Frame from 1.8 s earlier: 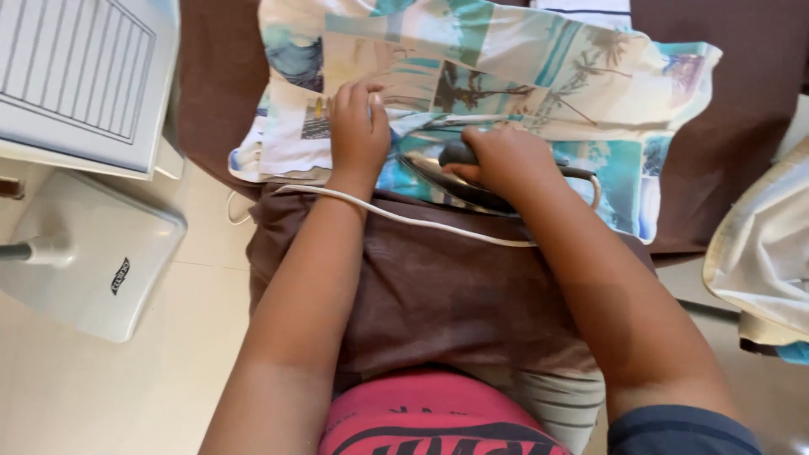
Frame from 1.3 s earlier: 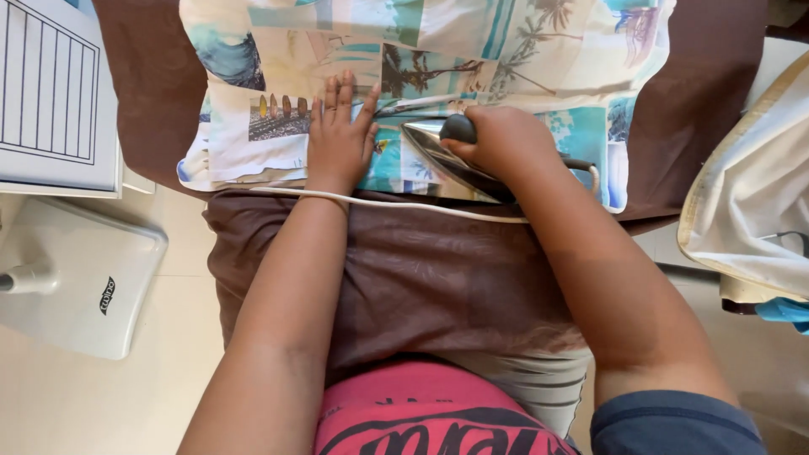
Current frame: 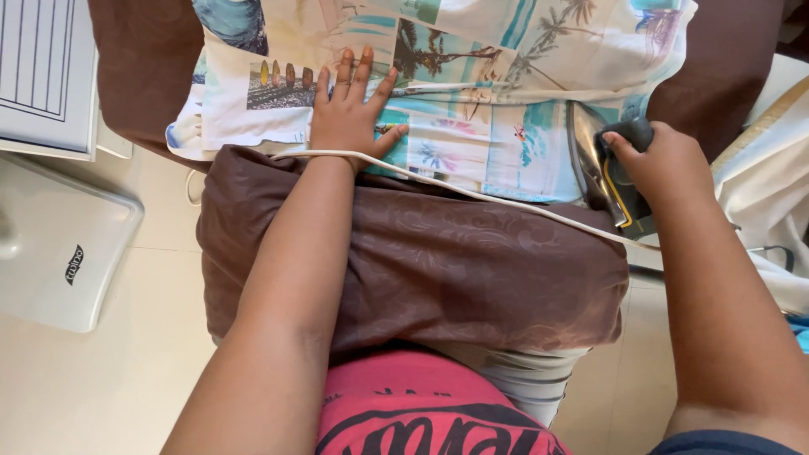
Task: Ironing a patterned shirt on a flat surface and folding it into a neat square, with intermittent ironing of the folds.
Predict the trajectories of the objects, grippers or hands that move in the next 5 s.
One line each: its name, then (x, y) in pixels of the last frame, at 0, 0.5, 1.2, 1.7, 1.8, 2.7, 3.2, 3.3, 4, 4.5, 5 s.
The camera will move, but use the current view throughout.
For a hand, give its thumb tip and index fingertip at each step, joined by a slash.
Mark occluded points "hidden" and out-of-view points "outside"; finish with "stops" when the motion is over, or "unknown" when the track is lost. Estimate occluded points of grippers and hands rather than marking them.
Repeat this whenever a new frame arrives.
black and silver corded iron: (609, 171) (515, 156) (483, 162) (526, 153) (533, 157) (627, 181) (566, 89) (519, 13) outside outside hidden
left hand: (408, 127)/(396, 67) (411, 151)/(392, 67) (437, 152)/(419, 75) (435, 160)/(435, 107) (435, 159)/(435, 107) (444, 212)/(446, 114) (370, 96)/(374, 144) (320, 62)/(348, 108) (226, 17)/outside (219, 23)/(248, 18) outside
right hand: (606, 136)/(634, 148) (498, 136)/(531, 135) (469, 157)/(501, 148) (512, 138)/(546, 139) (525, 140)/(554, 136) (633, 141)/(658, 163) (592, 75)/(595, 84) (560, 11)/outside outside outside outside

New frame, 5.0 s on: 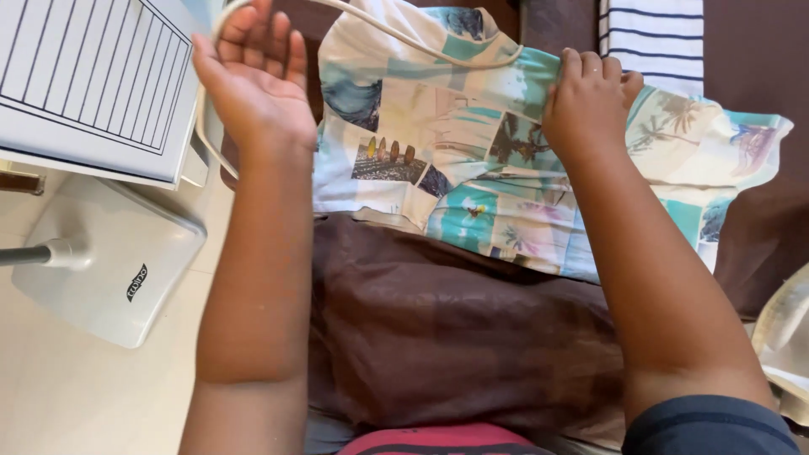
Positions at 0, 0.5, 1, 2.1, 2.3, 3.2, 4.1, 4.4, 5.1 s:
tropical patterned shirt: (518, 154) (521, 179) (516, 202) (513, 197) (510, 196) (503, 213) (497, 175) (494, 175) (489, 173)
left hand: (199, 46)/(249, 23) (333, 5)/(344, 2) (383, 67)/(374, 43) (396, 108)/(416, 72) (413, 89)/(403, 75) (352, 149)/(333, 139) (332, 102)/(343, 85) (342, 137)/(331, 116) (305, 128)/(302, 111)
right hand: (552, 88)/(566, 54) (558, 143)/(534, 129) (539, 182)/(521, 174) (667, 205)/(658, 191) (665, 196)/(657, 185) (689, 269)/(683, 272) (711, 191)/(732, 177) (628, 260)/(652, 223) (705, 274)/(687, 241)

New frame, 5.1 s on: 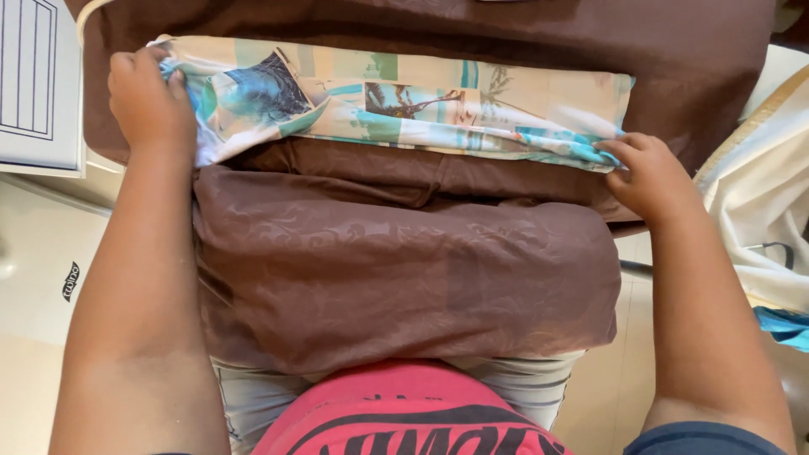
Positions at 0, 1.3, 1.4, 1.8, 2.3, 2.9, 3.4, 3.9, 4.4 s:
left hand: (171, 75)/(160, 54) (118, 48)/(111, 64) (107, 39)/(109, 51) (129, 35)/(136, 54) (108, 7)/(123, 25) (114, 29)/(125, 61) (174, 137)/(152, 130) (150, 106)/(151, 98) (131, 72)/(130, 110)
right hand: (619, 174)/(601, 142) (646, 75)/(644, 97) (643, 77)/(640, 101) (621, 85)/(640, 89) (633, 86)/(649, 90) (628, 81)/(645, 95) (632, 103)/(651, 97) (611, 128)/(638, 146) (631, 121)/(639, 133)

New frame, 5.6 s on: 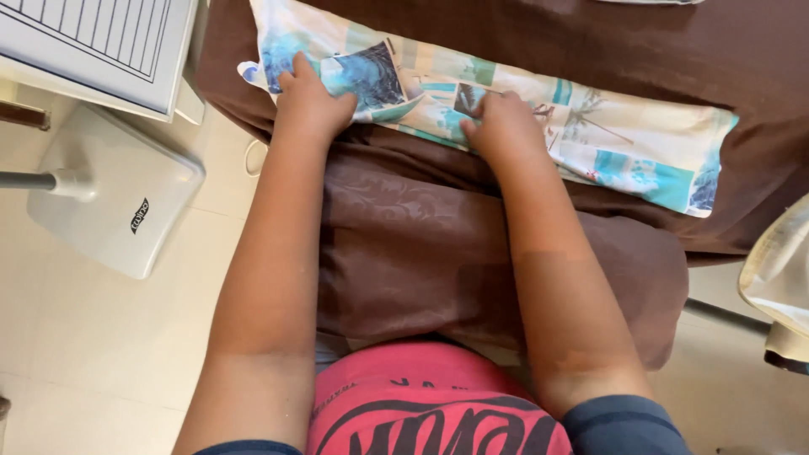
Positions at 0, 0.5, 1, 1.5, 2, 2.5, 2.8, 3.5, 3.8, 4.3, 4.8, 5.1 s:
left hand: (347, 98)/(299, 59) (318, 46)/(307, 46) (292, 38)/(292, 37) (288, 108)/(280, 108) (303, 136)/(295, 88) (276, 61)/(280, 59) outside (284, 124)/(289, 116) (295, 62)/(299, 55) (324, 19)/(318, 14) (352, 43)/(339, 19) (383, 100)/(373, 51)
right hand: (462, 124)/(480, 112) (411, 93)/(411, 83) (419, 100)/(401, 68) (404, 107)/(403, 65) (555, 179)/(571, 154) (699, 175)/(700, 172) (728, 142)/(717, 130) (713, 210)/(703, 195) (709, 229)/(700, 202) (718, 114)/(721, 111) (676, 117)/(686, 104) (510, 92)/(514, 76)

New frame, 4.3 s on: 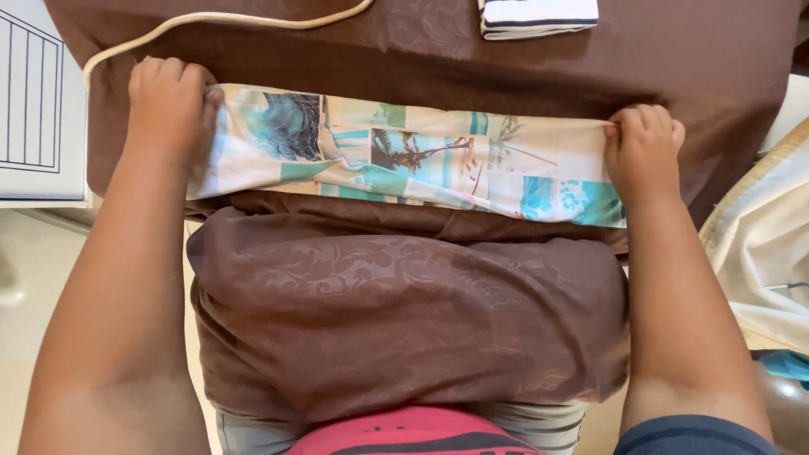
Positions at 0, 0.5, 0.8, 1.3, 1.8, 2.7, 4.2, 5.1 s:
tropical patterned shirt: (407, 152) (397, 159) (396, 166) (396, 166) (396, 166) (395, 166) (409, 165) (412, 167)
left hand: (214, 91)/(207, 86) (245, 113)/(223, 94) (289, 165)/(270, 117) (291, 170)/(272, 117) (289, 168)/(271, 118) (189, 192)/(181, 201) (197, 158)/(164, 164) (157, 93)/(153, 92)
right hand: (611, 128)/(613, 124) (575, 137)/(580, 125) (416, 139)/(416, 123) (403, 178)/(408, 127) (526, 177)/(546, 130) (540, 176)/(563, 134) (327, 146)/(308, 127) (331, 149)/(311, 121)

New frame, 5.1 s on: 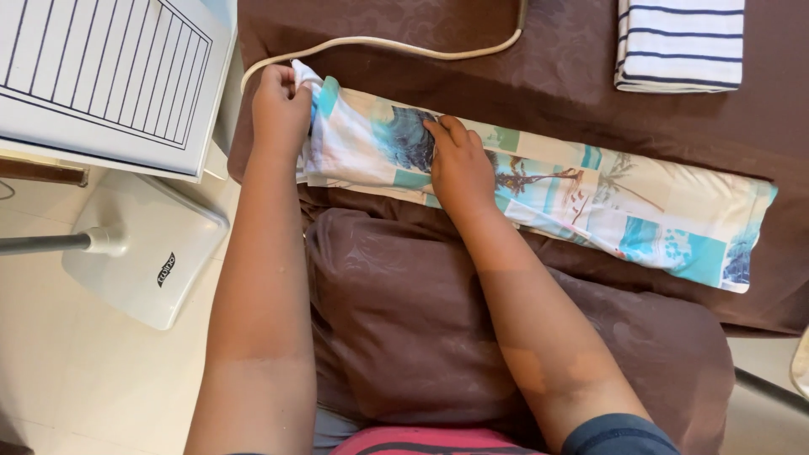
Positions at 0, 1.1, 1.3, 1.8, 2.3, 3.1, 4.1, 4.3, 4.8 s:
black and silver corded iron: hidden hidden hidden hidden hidden hidden outside outside (380, 143)
left hand: (305, 81)/(300, 80) (356, 123)/(346, 105) (394, 152)/(381, 112) (406, 168)/(380, 110) (355, 107)/(316, 92) (353, 143)/(306, 118) (362, 127)/(326, 92) (363, 131)/(327, 95) (255, 152)/(229, 140)
right hand: (443, 150)/(430, 121) (409, 161)/(437, 115) (410, 159)/(445, 109) (571, 169)/(581, 136) (688, 196)/(700, 176) (695, 194)/(764, 192) outside outside (361, 86)/(372, 108)

